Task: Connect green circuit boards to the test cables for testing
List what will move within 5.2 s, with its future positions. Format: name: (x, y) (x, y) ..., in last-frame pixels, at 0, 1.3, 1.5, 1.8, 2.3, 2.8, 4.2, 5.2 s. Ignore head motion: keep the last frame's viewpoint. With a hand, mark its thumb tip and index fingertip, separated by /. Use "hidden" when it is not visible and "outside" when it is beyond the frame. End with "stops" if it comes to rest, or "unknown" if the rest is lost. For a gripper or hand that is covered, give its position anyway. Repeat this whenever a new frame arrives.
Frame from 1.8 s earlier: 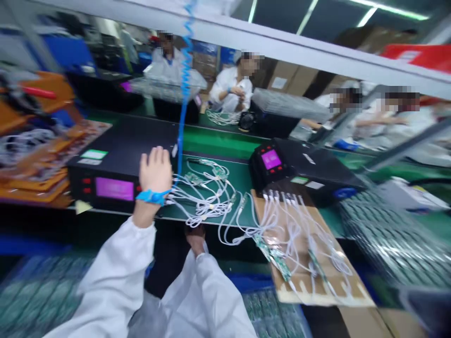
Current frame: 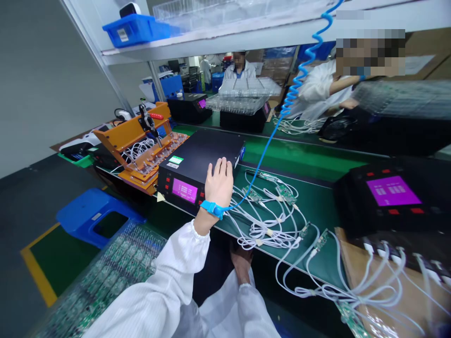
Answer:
right hand: (234, 243)/(242, 241) (234, 244)/(243, 242) (234, 244)/(243, 241) (234, 244)/(243, 242) (235, 244)/(243, 242) (235, 244)/(243, 242) (234, 243)/(241, 243) outside

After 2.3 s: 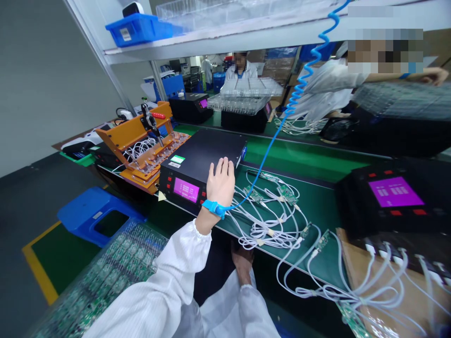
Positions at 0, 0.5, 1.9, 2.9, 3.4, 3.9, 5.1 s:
right hand: (235, 243)/(244, 241) (235, 244)/(244, 242) (234, 243)/(242, 243) outside unknown

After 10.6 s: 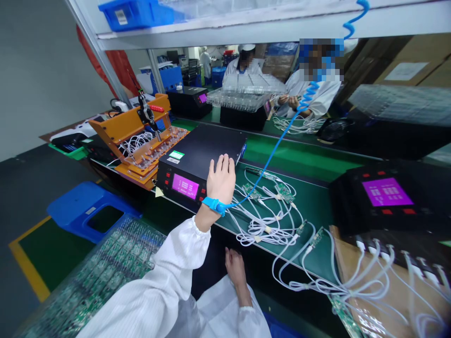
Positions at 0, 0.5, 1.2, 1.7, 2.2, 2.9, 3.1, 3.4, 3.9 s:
green circuit board: (252, 192) (252, 192) (252, 192) (252, 192) (249, 191) (274, 177) (284, 172) (320, 175) (291, 187)
left hand: (229, 172)/(231, 158) (229, 173)/(231, 158) (229, 173)/(231, 158) (242, 177)/(248, 168) (255, 197)/(251, 193) (259, 187)/(259, 198) (271, 190)/(268, 199) (266, 197)/(265, 205) (280, 191)/(276, 187)
right hand: (226, 248)/(229, 260) (226, 247)/(229, 261) (227, 247)/(228, 260) (240, 242)/(234, 233) (252, 189)/(250, 187) (272, 176)/(270, 177) (278, 170)/(278, 173) (315, 169)/(315, 171) (286, 192)/(289, 186)

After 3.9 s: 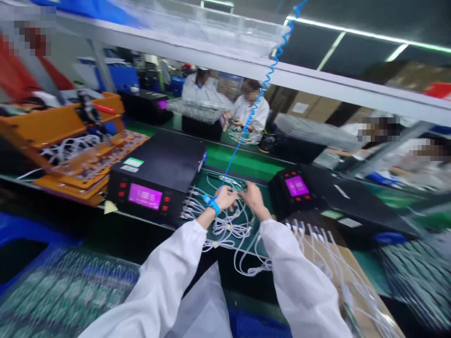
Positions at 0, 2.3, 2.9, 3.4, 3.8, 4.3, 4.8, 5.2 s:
green circuit board: (242, 188) (255, 173) (212, 171) (225, 169) (233, 174) (240, 156) (250, 165) (228, 171)
green circuit board: hidden (257, 173) (213, 172) (226, 169) (234, 175) (241, 157) (251, 166) (229, 172)
left hand: (234, 192)/(231, 189) (237, 187)/(236, 189) (220, 181)/(219, 178) unknown
right hand: (239, 192)/(241, 187) (250, 168)/(255, 170) (213, 172)/(210, 171) (224, 172)/(220, 168) (234, 177)/(230, 171) (237, 154)/(239, 160) (248, 159)/(250, 159) (228, 176)/(226, 171)

